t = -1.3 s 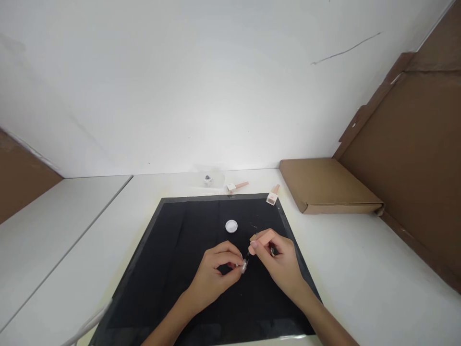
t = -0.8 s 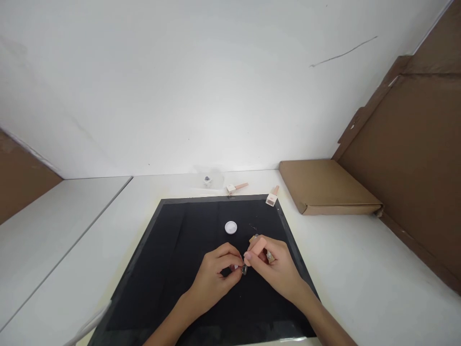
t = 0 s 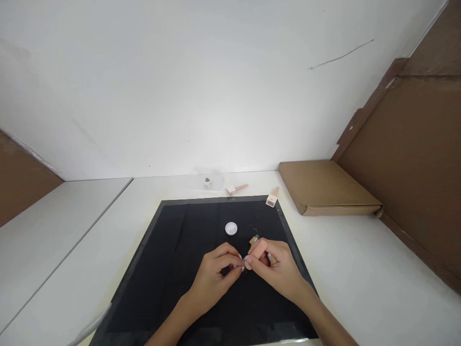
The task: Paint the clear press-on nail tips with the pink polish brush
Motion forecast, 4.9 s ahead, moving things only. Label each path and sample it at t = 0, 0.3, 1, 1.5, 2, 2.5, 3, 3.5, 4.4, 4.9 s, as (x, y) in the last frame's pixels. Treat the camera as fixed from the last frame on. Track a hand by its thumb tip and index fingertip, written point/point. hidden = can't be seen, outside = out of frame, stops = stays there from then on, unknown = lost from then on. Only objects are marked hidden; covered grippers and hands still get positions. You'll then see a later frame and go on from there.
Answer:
pink polish brush: (256, 252) (260, 244) (263, 252) (258, 261) (268, 261) (270, 256) (275, 248) (288, 234) (296, 239) (292, 240)
clear nail tip on metal peg: (243, 266) (245, 265) (235, 247) (236, 252) (236, 252) (237, 253) (241, 256) (266, 273) (296, 280) (299, 278)
left hand: (240, 263)/(246, 270) (241, 264)/(246, 272) (236, 246)/(236, 249) (240, 253)/(239, 258) (239, 252)/(238, 259) (239, 254)/(238, 262) (242, 256)/(243, 263) (268, 276)/(267, 279) (299, 282)/(298, 285) (303, 277)/(302, 280)
right hand: (245, 255)/(256, 271) (254, 244)/(257, 258) (253, 249)/(244, 251) (247, 258)/(239, 260) (257, 252)/(249, 261) (261, 245)/(256, 263) (267, 237)/(262, 255) (285, 219)/(282, 233) (292, 225)/(289, 235) (289, 227)/(287, 236)

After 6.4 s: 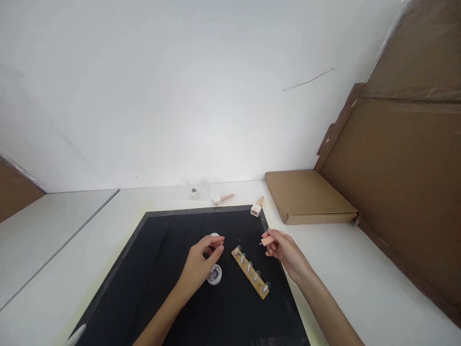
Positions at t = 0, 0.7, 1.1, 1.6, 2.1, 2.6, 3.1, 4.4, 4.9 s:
pink polish brush: (268, 240) (270, 233) (272, 234) (276, 232) (252, 254) (216, 272) (216, 273) (233, 260) (230, 241)
wooden nail tip stand: (250, 272) (250, 272) (251, 275) (243, 258) (203, 227) (210, 230) (214, 235) (220, 246) (215, 278)
clear nail tip on metal peg: (266, 287) (266, 287) (266, 288) (260, 263) (215, 220) (218, 226) (225, 230) (234, 246) (223, 297)
left hand: (221, 245)/(225, 240) (239, 274)/(244, 235) (233, 271)/(243, 234) (231, 262)/(238, 235) (182, 230)/(180, 222) (183, 231)/(183, 221) (189, 234)/(190, 224) (197, 242)/(199, 229) (192, 252)/(201, 245)
right hand: (266, 228)/(263, 238) (270, 223)/(263, 238) (272, 222)/(265, 237) (277, 222)/(269, 234) (250, 244)/(243, 255) (209, 265)/(210, 279) (208, 269)/(207, 282) (243, 235)/(232, 255) (233, 218)/(228, 237)

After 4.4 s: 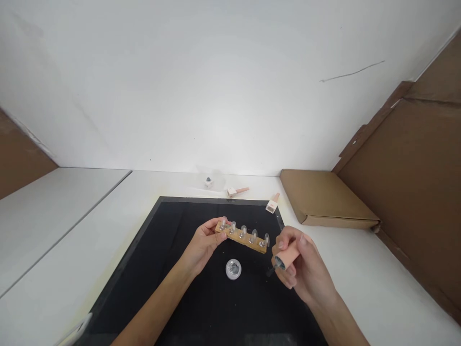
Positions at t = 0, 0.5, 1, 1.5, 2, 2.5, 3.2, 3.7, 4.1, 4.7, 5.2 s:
pink polish brush: (286, 258) (279, 237) (268, 247) (272, 240) (272, 218) (274, 219) (274, 217) (281, 215) (266, 245) (246, 267) (246, 265)
wooden nail tip stand: (241, 237) (238, 270) (234, 284) (239, 268) (242, 237) (245, 230) (241, 233) (234, 227) (225, 221) stops
clear nail tip on metal peg: (266, 240) (260, 292) (244, 328) (251, 300) (263, 249) (270, 231) (266, 233) (259, 227) (247, 213) stops
left hand: (228, 232)/(226, 219) (227, 242)/(233, 235) (231, 247)/(242, 239) (232, 236)/(240, 227) (222, 223)/(223, 215) (229, 232)/(225, 221) (235, 240)/(237, 227) (229, 234)/(229, 221) (220, 226)/(221, 215) stops
right hand: (296, 233)/(283, 252) (284, 213)/(274, 232) (267, 243)/(258, 249) (276, 231)/(268, 244) (270, 216)/(259, 212) (268, 217)/(262, 215) (272, 213)/(263, 213) (285, 212)/(274, 207) (265, 225)/(264, 255) (238, 261)/(248, 277) (238, 262)/(242, 280)

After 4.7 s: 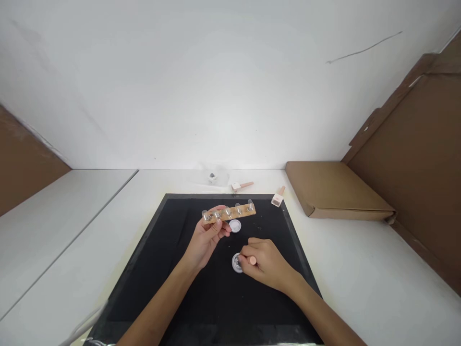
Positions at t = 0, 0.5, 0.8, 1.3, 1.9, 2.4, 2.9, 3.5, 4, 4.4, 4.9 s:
pink polish brush: (250, 259) (250, 258) (257, 248) (291, 245) (282, 238) (286, 244) (283, 239) (275, 247) stops
wooden nail tip stand: (229, 213) (229, 213) (229, 214) (231, 230) (237, 272) (249, 280) (245, 279) (245, 269) stops
clear nail tip on metal peg: (251, 205) (250, 205) (250, 205) (253, 234) (250, 311) (266, 324) (249, 323) (250, 309) stops
left hand: (224, 219)/(226, 209) (224, 219)/(226, 209) (223, 219)/(226, 209) (222, 217)/(231, 220) (237, 240)/(244, 257) (246, 255)/(255, 269) (244, 251)/(251, 264) (247, 242)/(251, 255) (248, 243)/(251, 257) stops
right hand: (241, 254)/(252, 269) (241, 255)/(246, 272) (245, 240)/(246, 262) (294, 224)/(288, 246) (284, 238)/(276, 237) (283, 246)/(277, 242) (281, 239)/(274, 240) (269, 250)/(265, 249) (267, 247)/(266, 248) stops

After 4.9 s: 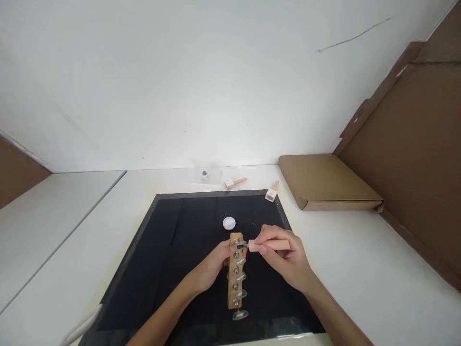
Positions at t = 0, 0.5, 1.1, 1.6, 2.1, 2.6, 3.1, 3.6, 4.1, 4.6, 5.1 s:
pink polish brush: (267, 245) (272, 241) (269, 242) (265, 241) (264, 242) (263, 242) (261, 242) (270, 236) (268, 241) (262, 243) (262, 246)
wooden nail tip stand: (236, 271) (233, 270) (230, 263) (231, 269) (230, 271) (225, 274) (223, 273) (223, 275) (223, 275) (224, 273) (227, 275)
clear nail tip on metal peg: (240, 314) (237, 312) (236, 298) (242, 305) (242, 309) (233, 317) (230, 316) (229, 320) (228, 321) (229, 315) (237, 318)
left hand: (239, 243)/(243, 258) (234, 236)/(240, 259) (230, 228)/(240, 242) (232, 234)/(240, 246) (231, 232)/(237, 246) (232, 231)/(235, 249) (233, 231)/(236, 249) (234, 231)/(235, 251) (234, 231)/(237, 249) (236, 232)/(238, 249) (234, 236)/(232, 248)
right hand: (257, 244)/(255, 248) (265, 238)/(262, 245) (262, 239)/(258, 246) (257, 239)/(255, 243) (256, 239)/(253, 244) (255, 240)/(252, 245) (253, 239)/(250, 244) (262, 230)/(259, 241) (258, 235)/(257, 245) (253, 238)/(251, 244) (255, 244)/(250, 247)

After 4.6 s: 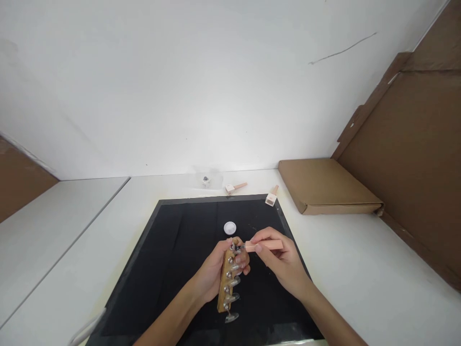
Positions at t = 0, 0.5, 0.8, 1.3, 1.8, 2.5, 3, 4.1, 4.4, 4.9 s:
pink polish brush: (262, 246) (262, 249) (258, 251) (264, 248) (256, 253) (257, 254) (255, 256) (257, 256) (260, 257) (265, 254)
wooden nail tip stand: (226, 276) (229, 278) (231, 279) (227, 281) (231, 282) (226, 281) (226, 280) (225, 283) (224, 283) (227, 288)
clear nail tip on metal peg: (231, 317) (239, 320) (240, 321) (233, 321) (237, 324) (226, 321) (224, 320) (225, 325) (223, 326) (224, 331)
left hand: (237, 236)/(239, 253) (235, 240)/(233, 252) (236, 240)/(236, 252) (232, 240)/(229, 250) (237, 240)/(234, 251) (234, 239)/(231, 249) (235, 237)/(232, 246) (234, 239)/(232, 251) (234, 242)/(231, 253) (240, 247)/(236, 259)
right hand: (253, 242)/(251, 248) (255, 247)/(251, 250) (248, 251)/(244, 253) (254, 245)/(252, 250) (248, 256)/(241, 254) (249, 253)/(242, 254) (248, 258)/(240, 256) (249, 256)/(243, 257) (251, 254)/(247, 261) (256, 250)/(254, 256)

